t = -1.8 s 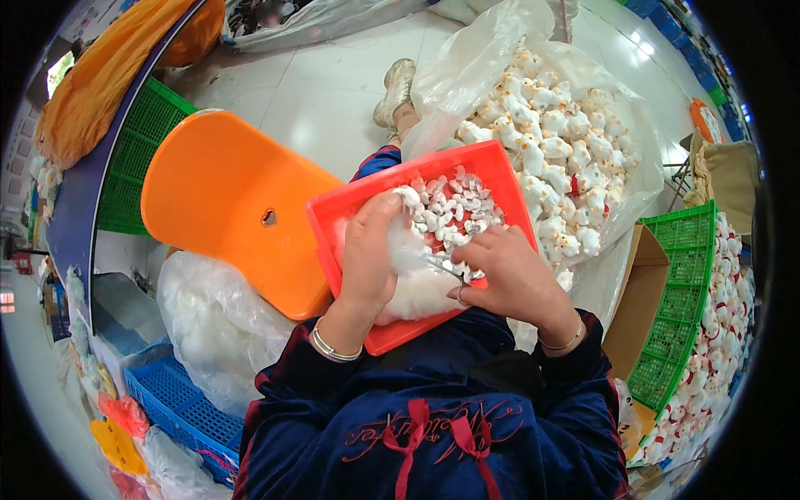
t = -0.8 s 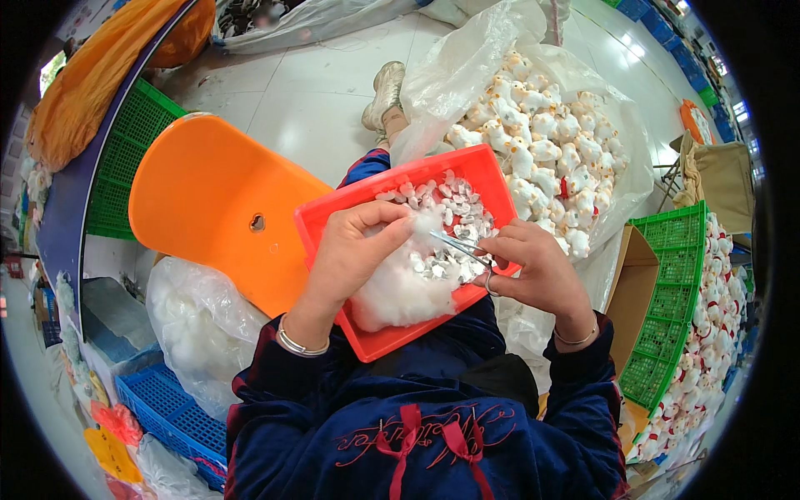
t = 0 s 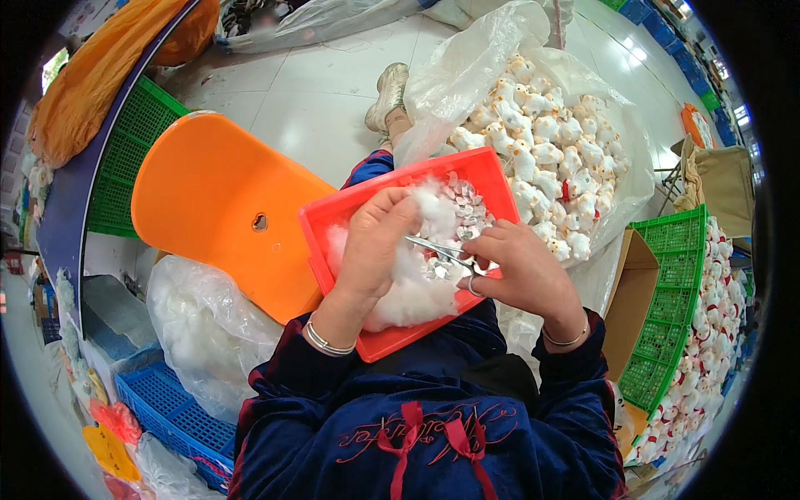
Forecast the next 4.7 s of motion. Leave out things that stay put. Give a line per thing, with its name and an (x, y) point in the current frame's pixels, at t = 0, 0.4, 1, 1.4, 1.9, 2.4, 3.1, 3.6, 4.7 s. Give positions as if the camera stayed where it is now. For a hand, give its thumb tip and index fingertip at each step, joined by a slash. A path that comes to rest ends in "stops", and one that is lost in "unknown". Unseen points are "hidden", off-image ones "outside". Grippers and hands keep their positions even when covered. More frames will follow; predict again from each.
metal forceps: (442, 251) (478, 236) (486, 240) (463, 234) (469, 242) (464, 231) (471, 239) (469, 254) (455, 249)
small white fabric toy piece: (411, 197) (413, 203) (408, 224) (407, 218) (426, 227) (414, 211) (405, 225) (429, 238) (404, 229)
left hand: (406, 200)/(416, 198) (413, 212)/(420, 203) (423, 230)/(419, 225) (416, 224)/(414, 211) (420, 227)/(425, 222) (406, 214)/(413, 207) (403, 228)/(414, 212) (422, 241)/(427, 235) (396, 233)/(400, 227)
right hand: (471, 292)/(469, 253) (498, 270)/(500, 245) (507, 282)/(508, 235) (493, 281)/(497, 241) (496, 275)/(490, 245) (502, 267)/(501, 236) (509, 276)/(506, 249) (508, 286)/(500, 253) (495, 278)/(491, 254)

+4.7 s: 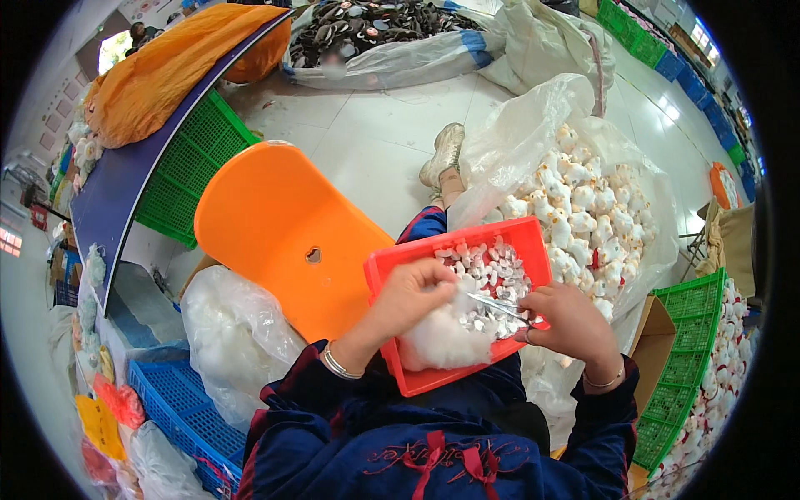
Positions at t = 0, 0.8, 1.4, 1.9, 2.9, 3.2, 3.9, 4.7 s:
metal forceps: (498, 305) hidden (375, 340) (474, 224) (487, 295) stops
left hand: (450, 285)/(453, 280) (458, 294)/(460, 288) (464, 300)/(466, 297) (438, 285)/(441, 282) (454, 275)/(459, 271) (450, 273)/(454, 271) (454, 285)/(458, 279) (454, 276)/(460, 275)
right hand: (528, 334)/(528, 312) outside outside (462, 277)/(451, 290) (504, 336)/(513, 290) (516, 328)/(519, 300) (518, 335)/(517, 297) (511, 337)/(516, 296)

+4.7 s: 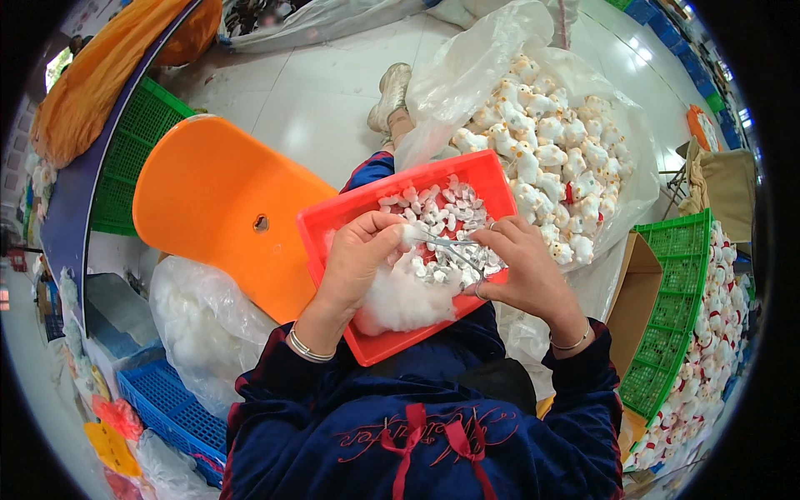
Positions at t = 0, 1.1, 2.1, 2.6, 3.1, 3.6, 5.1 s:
metal forceps: (448, 245) (441, 255) (426, 239) (420, 234) (426, 235) (468, 205) (448, 242)
small white fabric toy piece: (409, 232) (413, 229) (401, 206) (385, 201) (395, 198) (393, 212) (389, 201)
left hand: (398, 227)/(405, 225) (406, 232)/(410, 222) (396, 221)/(399, 206) (387, 213)/(388, 198) (394, 214)/(399, 201) (387, 208)/(400, 210) (388, 210)/(394, 197)
right hand: (476, 289)/(476, 242) (462, 299)/(469, 282) (433, 290)/(446, 265) (435, 291)/(448, 261) (432, 279)/(444, 260) (456, 266)/(468, 236) (465, 287)/(468, 253)

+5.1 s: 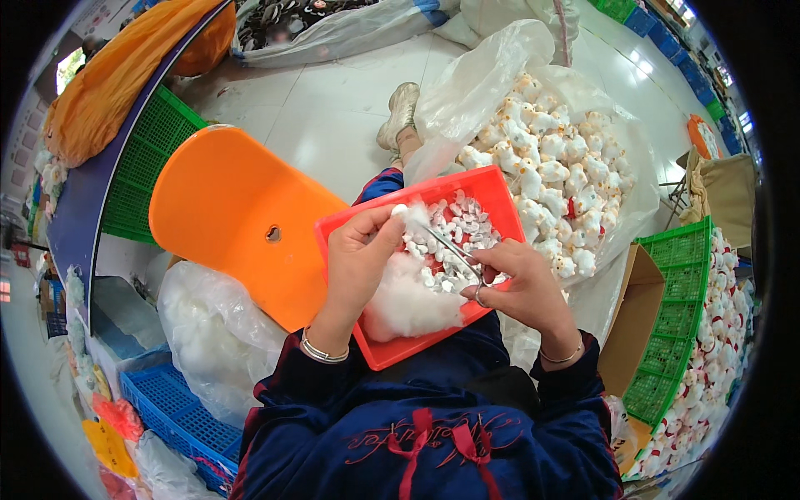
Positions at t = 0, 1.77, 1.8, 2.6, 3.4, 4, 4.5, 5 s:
small white fabric toy piece: (400, 212) (408, 210) (409, 213) (407, 240) (404, 247) (415, 252) (410, 245) (399, 249)
left hand: (399, 220)/(404, 209) (427, 268)/(428, 262) (427, 279)/(428, 274) (404, 239)/(411, 238) (404, 247)/(406, 239) (411, 249)/(413, 250) (401, 243)/(404, 243) (402, 251)/(404, 246)
right hand: (471, 294)/(473, 262) (470, 281)/(472, 257) (473, 281)/(475, 257) (491, 289)/(487, 262) (486, 299)/(484, 254) (485, 296)/(479, 262) (490, 291)/(485, 252) (492, 291)/(488, 249)

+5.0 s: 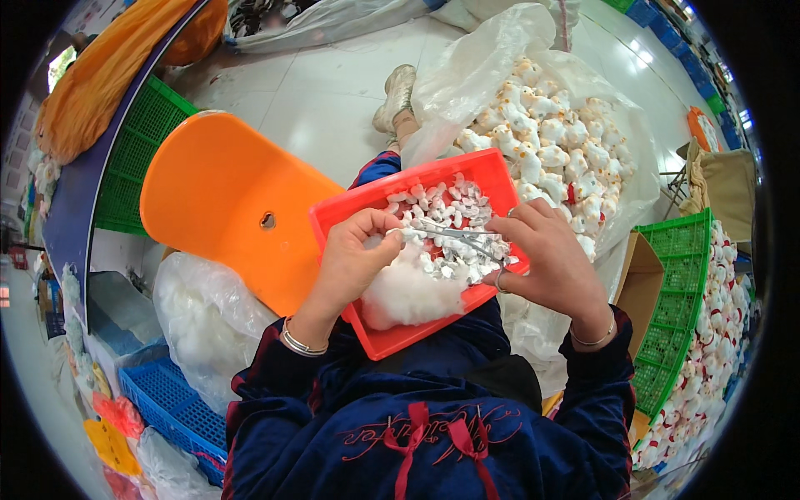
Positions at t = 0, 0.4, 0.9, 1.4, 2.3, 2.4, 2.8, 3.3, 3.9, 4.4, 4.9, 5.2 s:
metal forceps: (460, 236) (451, 243) (453, 240) (425, 257) (458, 204) (453, 199) (468, 200) (488, 237) (484, 246) (480, 253) (475, 266) (477, 263)
small white fabric toy piece: (398, 234) (405, 227) (392, 223) (399, 207) (427, 231) (425, 232) (437, 238) hidden hidden hidden hidden hidden
small white fabric toy piece: hidden hidden hidden hidden hidden hidden hidden hidden hidden hidden (437, 259) (425, 242)
left hand: (401, 236)/(403, 231) (406, 232)/(407, 221) (394, 225)/(394, 220) (399, 221)/(397, 215) (414, 225)/(423, 222) (421, 229)/(428, 223) (420, 236)/(423, 228) (391, 232)/(396, 220) (388, 233)/(396, 222) (383, 233)/(392, 222) (411, 255)/(425, 226) (420, 241)/(426, 243)
right hand: (494, 277)/(490, 235) (488, 280)/(485, 252) (480, 288)/(483, 250) (422, 306)/(441, 302) (442, 252)/(447, 233) (435, 241)/(438, 224) (457, 244)/(459, 225) (517, 253)/(513, 233) (511, 262)/(507, 246) (509, 271)/(512, 257) (507, 296)/(494, 269) (504, 302)/(489, 273)

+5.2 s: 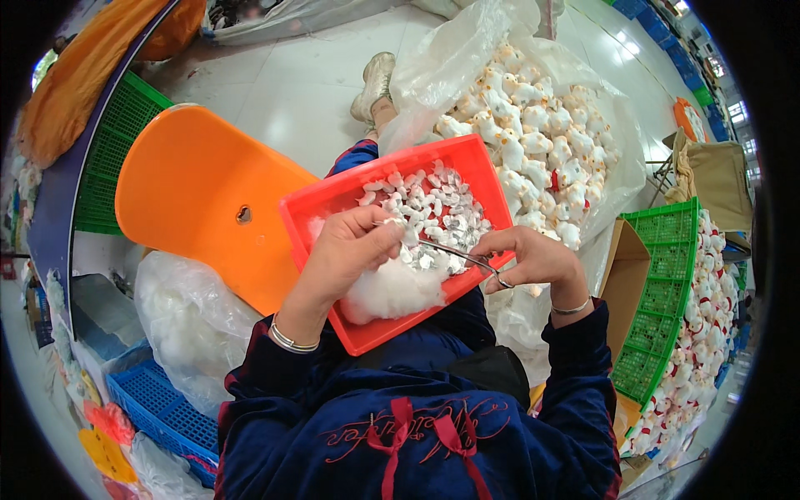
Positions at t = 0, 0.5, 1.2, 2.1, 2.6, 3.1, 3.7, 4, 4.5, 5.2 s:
metal forceps: (458, 252) (439, 247) (438, 236) (437, 242) (433, 249) (420, 253) (423, 267) (428, 289) (466, 259) (468, 249)
small white fabric toy piece: (402, 232) (392, 216) (394, 216) (397, 223) (397, 230) (388, 227) (385, 247) (390, 273) (425, 237) (425, 234)
left hand: (396, 231)/(403, 234) (382, 210)/(393, 211) (382, 208)/(396, 212) (391, 214)/(402, 215) (388, 220)/(394, 221) (379, 221)/(381, 220) (358, 234)/(357, 216) (402, 279)/(405, 278) (405, 240)/(412, 215) (419, 227)/(402, 249)
right hand: (487, 293)/(471, 262) (467, 290)/(461, 257) (473, 276)/(472, 251) (469, 280)/(469, 255) (465, 295)/(463, 263) (440, 307)/(439, 270) (443, 312)/(444, 284) (450, 326)/(446, 300) (487, 305)/(486, 279) (509, 288)/(509, 262)

